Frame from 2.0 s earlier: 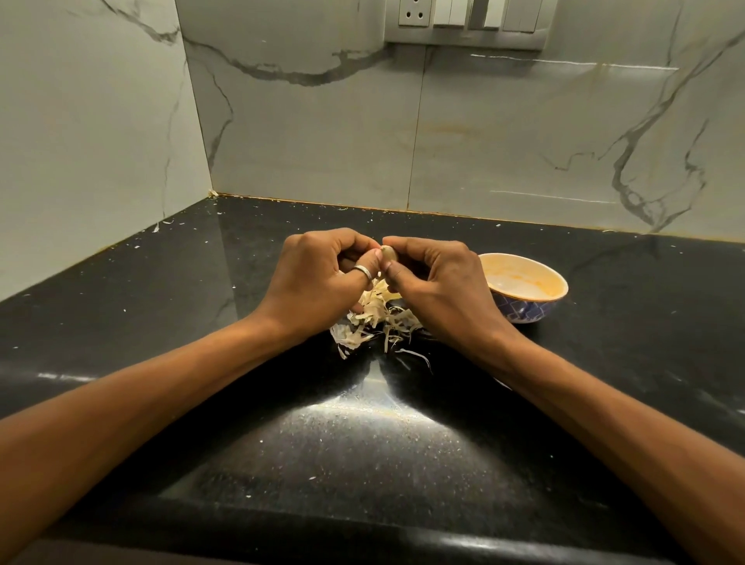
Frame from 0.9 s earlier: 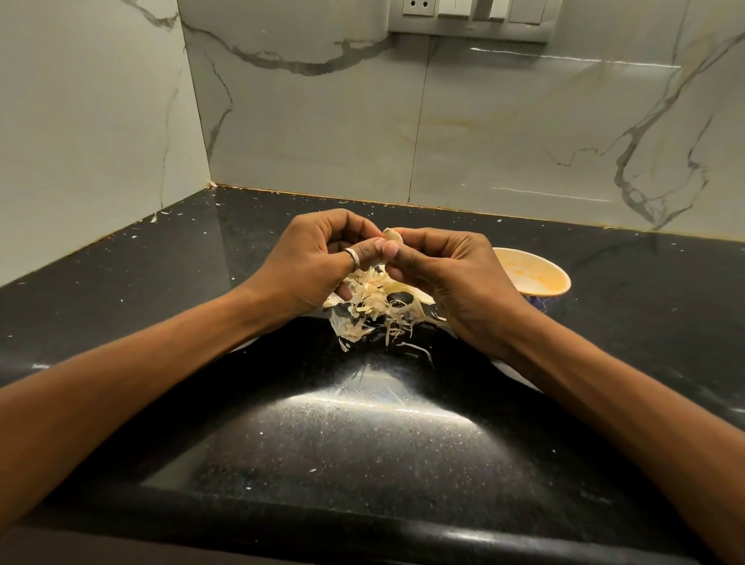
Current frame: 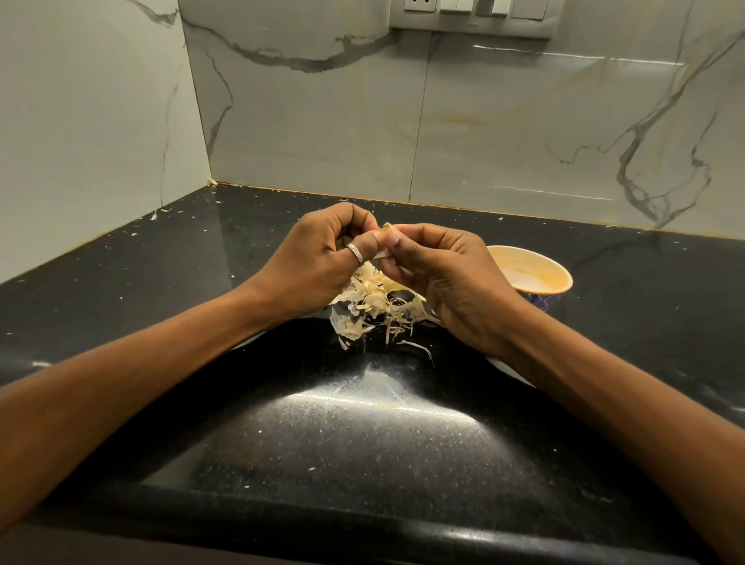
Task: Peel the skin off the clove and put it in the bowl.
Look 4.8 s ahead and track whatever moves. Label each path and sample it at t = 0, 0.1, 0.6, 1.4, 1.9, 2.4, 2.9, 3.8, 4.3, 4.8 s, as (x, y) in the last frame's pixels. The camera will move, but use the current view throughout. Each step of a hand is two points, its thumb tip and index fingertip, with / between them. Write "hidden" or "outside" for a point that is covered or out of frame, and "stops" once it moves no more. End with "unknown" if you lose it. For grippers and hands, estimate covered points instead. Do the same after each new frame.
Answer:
garlic clove: (385, 237) (388, 238) (393, 237) (398, 237) (395, 235) (390, 235) (387, 241) (399, 225) (400, 222) (396, 229)
left hand: (388, 233)/(379, 239) (387, 234)/(379, 239) (382, 229)/(381, 231) (357, 217)/(361, 225) (383, 250)/(379, 254) (378, 228)/(376, 224) (375, 231)/(377, 231) (361, 230)/(360, 234) (358, 233)/(363, 232) (377, 233)/(383, 219)
right hand: (392, 242)/(382, 239) (397, 239)/(385, 241) (403, 228)/(391, 235) (408, 234)/(393, 228) (401, 242)/(388, 225) (393, 242)/(384, 220) (389, 248)/(381, 218) (401, 230)/(391, 213) (405, 227)/(395, 206) (398, 232)/(386, 216)

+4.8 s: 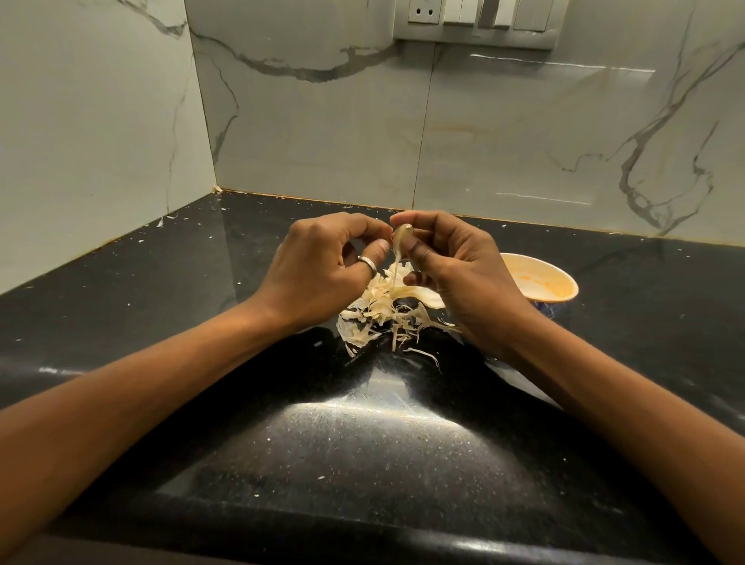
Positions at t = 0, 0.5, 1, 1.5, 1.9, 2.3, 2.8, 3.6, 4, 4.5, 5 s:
garlic clove: (402, 237) (400, 237) (406, 229) (402, 239) (395, 248) (392, 258) (393, 261) (392, 250) (394, 242) (417, 221) (397, 239)
left hand: (383, 241)/(388, 227) (386, 245)/(389, 235) (382, 248)/(385, 257) (379, 233)/(380, 219) (384, 244)/(384, 241) (381, 245)/(381, 243) (384, 245)/(381, 250) (373, 242)/(380, 247) (367, 241)/(370, 247) (365, 243)/(367, 248) (377, 237)/(383, 230)
right hand: (404, 240)/(392, 224) (398, 244)/(390, 218) (411, 236)/(401, 212) (407, 243)/(393, 227) (398, 257)/(389, 236) (393, 263)/(385, 243) (393, 267)/(375, 249) (392, 259)/(382, 232) (395, 252)/(382, 230) (416, 229)/(411, 208) (399, 245)/(387, 227)

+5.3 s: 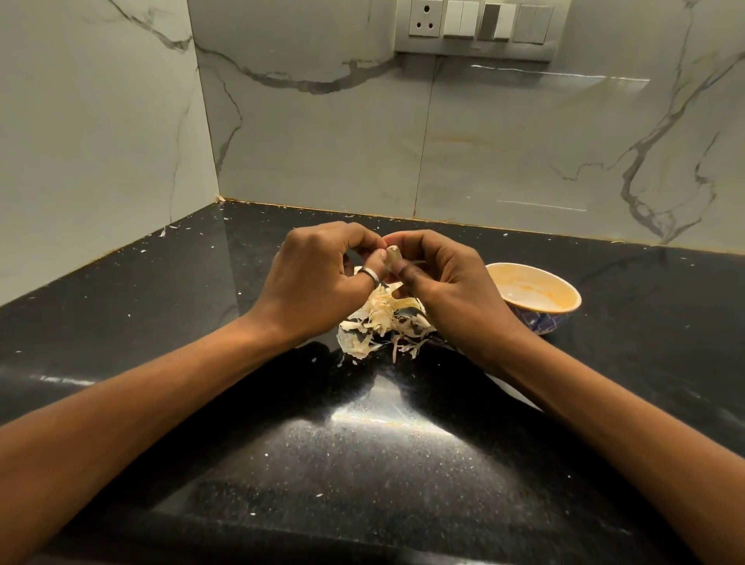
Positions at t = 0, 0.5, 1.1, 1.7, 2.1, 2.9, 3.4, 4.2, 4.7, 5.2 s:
garlic clove: (393, 255) (392, 263) (389, 265) (394, 263) (393, 257) (425, 226) (423, 226) (391, 250) (392, 253) (392, 257)
left hand: (386, 250)/(384, 244) (388, 254)/(386, 255) (376, 248)/(379, 250) (385, 255)/(386, 255) (384, 254)/(383, 260) (373, 258)/(371, 262) (365, 255)/(374, 250) (392, 264)/(393, 247) (386, 265)/(399, 249) (392, 268)/(404, 249)
right hand: (393, 259)/(383, 245) (391, 272)/(380, 250) (387, 272)/(382, 248) (391, 268)/(390, 252) (393, 269)/(391, 247) (425, 235)/(426, 218) (423, 235)/(425, 213) (403, 256)/(395, 235) (408, 252)/(398, 247) (407, 251)/(400, 255)

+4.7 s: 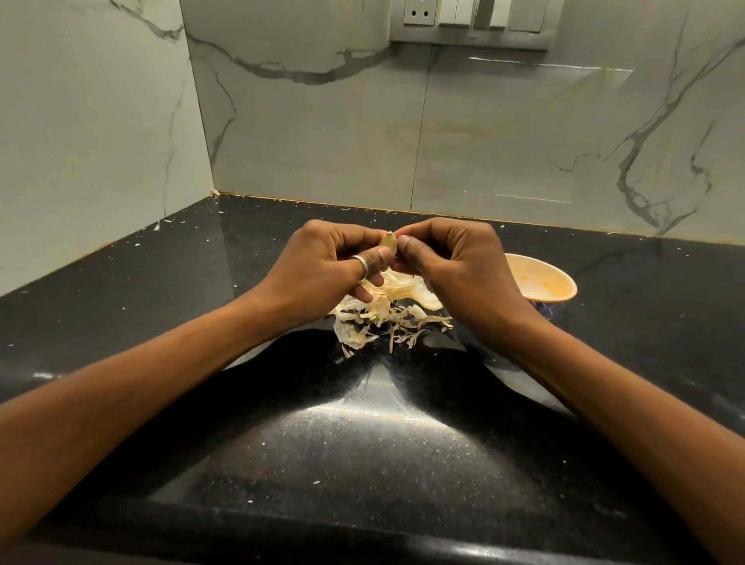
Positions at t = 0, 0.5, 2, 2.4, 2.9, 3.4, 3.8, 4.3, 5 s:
garlic clove: (388, 243) (388, 248) (383, 252) (383, 255) (383, 257) (385, 261) (383, 258) (386, 252) (372, 226)
left hand: (383, 255)/(395, 240) (388, 258)/(400, 240) (381, 261)/(395, 243) (382, 265)/(390, 244) (383, 266)/(393, 248) (385, 276)/(382, 259) (381, 273)/(376, 260) (385, 263)/(383, 254) (360, 228)/(366, 228)
right hand: (404, 242)/(394, 237) (403, 241)/(396, 246) (404, 243)/(394, 243) (401, 239)/(396, 235) (398, 248)/(391, 249) (400, 248)/(394, 253) (400, 250)/(394, 252) (408, 243)/(404, 257) (413, 253)/(405, 262)

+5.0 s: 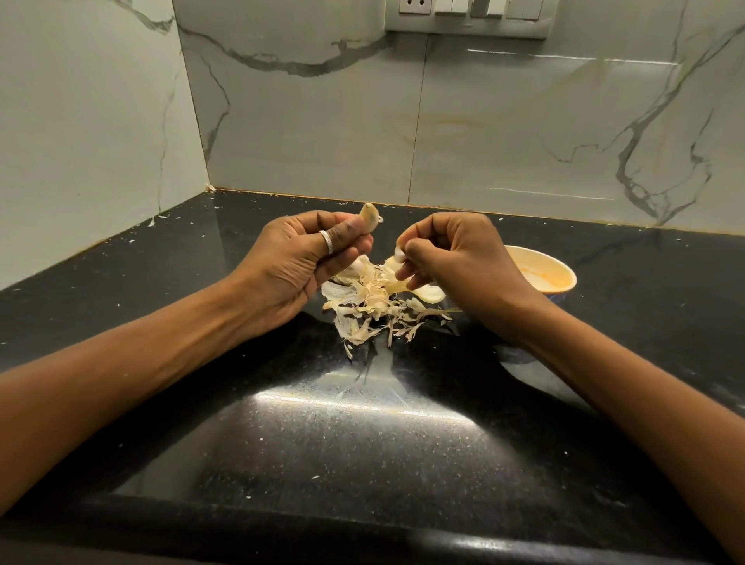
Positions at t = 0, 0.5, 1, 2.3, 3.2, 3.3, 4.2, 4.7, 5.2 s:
garlic clove: (369, 218) (379, 231) (382, 233) (379, 255) (377, 260) (377, 260) (383, 250) (379, 248) (377, 257)
left hand: (356, 221)/(363, 221) (367, 236)/(372, 235) (369, 237)/(374, 238) (378, 269)/(381, 256) (380, 273)/(382, 264) (379, 272)/(382, 261) (385, 265)/(389, 248) (381, 263)/(383, 247) (379, 271)/(376, 256)
right hand: (411, 246)/(403, 254) (390, 242)/(390, 236) (400, 236)/(399, 242) (391, 246)/(384, 251) (388, 252)/(392, 259) (387, 249)/(391, 258) (396, 240)/(401, 248) (394, 240)/(389, 249) (392, 246)/(389, 254)

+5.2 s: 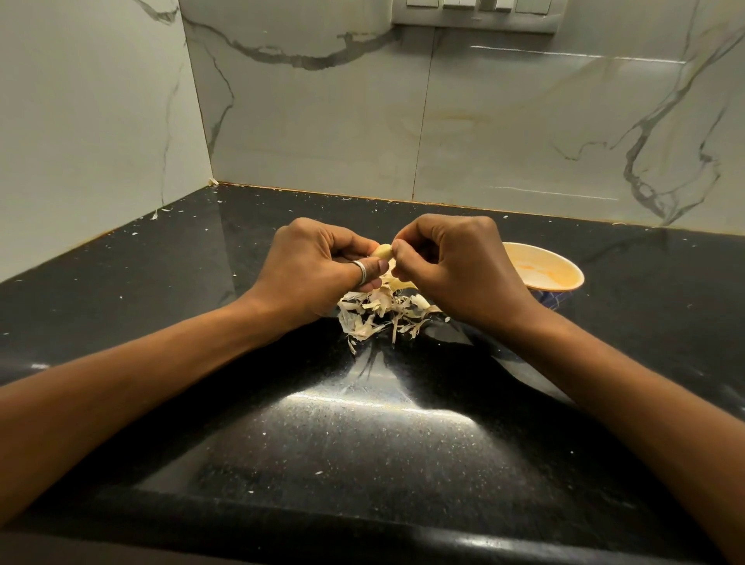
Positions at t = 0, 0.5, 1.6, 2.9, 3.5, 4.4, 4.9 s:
garlic clove: (382, 253) (389, 246) (375, 218) (374, 217) (377, 220) (374, 218) (357, 211)
left hand: (384, 267)/(380, 251) (388, 260)/(391, 246) (374, 221)/(386, 227) (374, 219)/(382, 224) (377, 224)/(384, 227) (370, 216)/(379, 212) (357, 204)/(362, 204)
right hand: (397, 241)/(394, 250) (406, 233)/(406, 246) (400, 253)/(403, 262) (417, 227)/(405, 212) (397, 232)/(399, 207) (399, 236)/(397, 239) (394, 247)/(389, 251)

